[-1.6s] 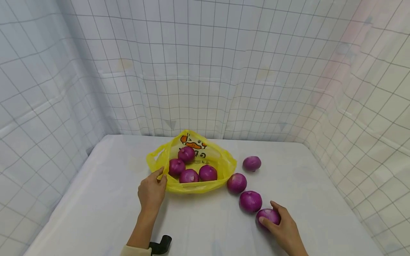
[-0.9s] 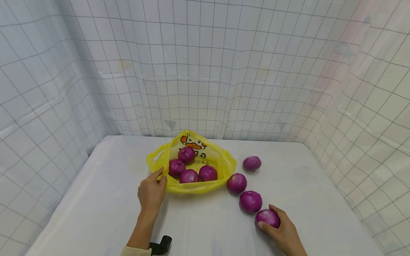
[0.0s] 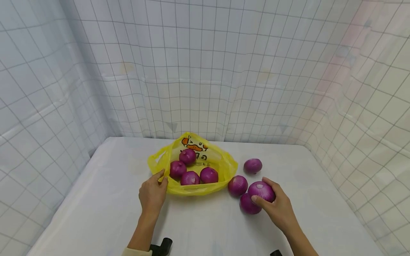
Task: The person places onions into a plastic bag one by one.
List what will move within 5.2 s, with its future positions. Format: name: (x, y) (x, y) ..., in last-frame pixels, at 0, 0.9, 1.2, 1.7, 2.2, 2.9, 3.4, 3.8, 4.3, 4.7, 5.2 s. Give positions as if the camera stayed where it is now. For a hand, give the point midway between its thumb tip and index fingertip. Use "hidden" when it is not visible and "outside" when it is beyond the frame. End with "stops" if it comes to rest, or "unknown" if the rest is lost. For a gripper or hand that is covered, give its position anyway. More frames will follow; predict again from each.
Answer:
purple onion: (261, 193) (226, 163) (215, 160) (199, 158) (195, 160) (199, 164) stops
right hand: (250, 186) (217, 158) (206, 154) (190, 154) (186, 156) (187, 157) (211, 167) (234, 177) (241, 192) (242, 196) (244, 197)

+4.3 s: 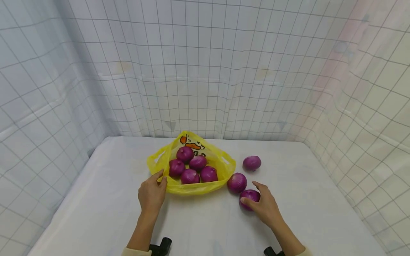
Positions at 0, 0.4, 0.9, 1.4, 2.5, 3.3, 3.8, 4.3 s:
purple onion: (250, 200) (250, 200) (250, 200) (253, 187) (225, 161) (198, 156) (189, 156) (188, 158)
right hand: (241, 189) (241, 194) (243, 195) (244, 183) (217, 158) (190, 153) (182, 154) (181, 156)

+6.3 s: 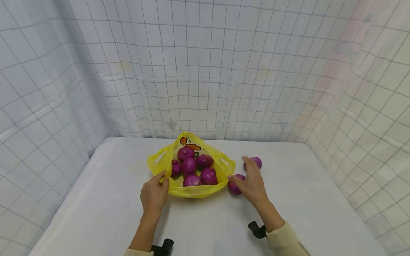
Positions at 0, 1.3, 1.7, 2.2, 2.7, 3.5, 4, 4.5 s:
purple onion: (236, 183) (236, 184) (244, 175) (243, 163) (231, 156) (209, 151) (197, 151) (187, 157)
right hand: (230, 167) (228, 181) (236, 172) (236, 160) (224, 152) (203, 147) (190, 148) (180, 156)

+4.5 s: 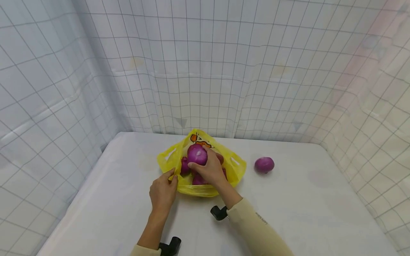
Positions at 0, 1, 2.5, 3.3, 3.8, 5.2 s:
purple onion: (197, 155) (187, 176) stops
purple onion: (264, 165) (264, 165) (264, 165) (265, 164) (265, 165) (252, 147)
right hand: (190, 154) (190, 155) (252, 152) (255, 159) (256, 160) (241, 142)

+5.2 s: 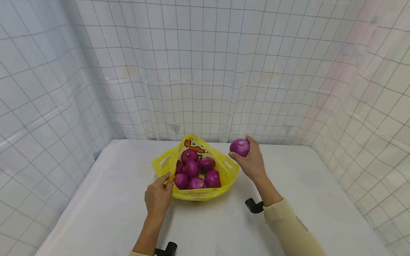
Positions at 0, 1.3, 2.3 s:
purple onion: (240, 148) hidden (201, 167)

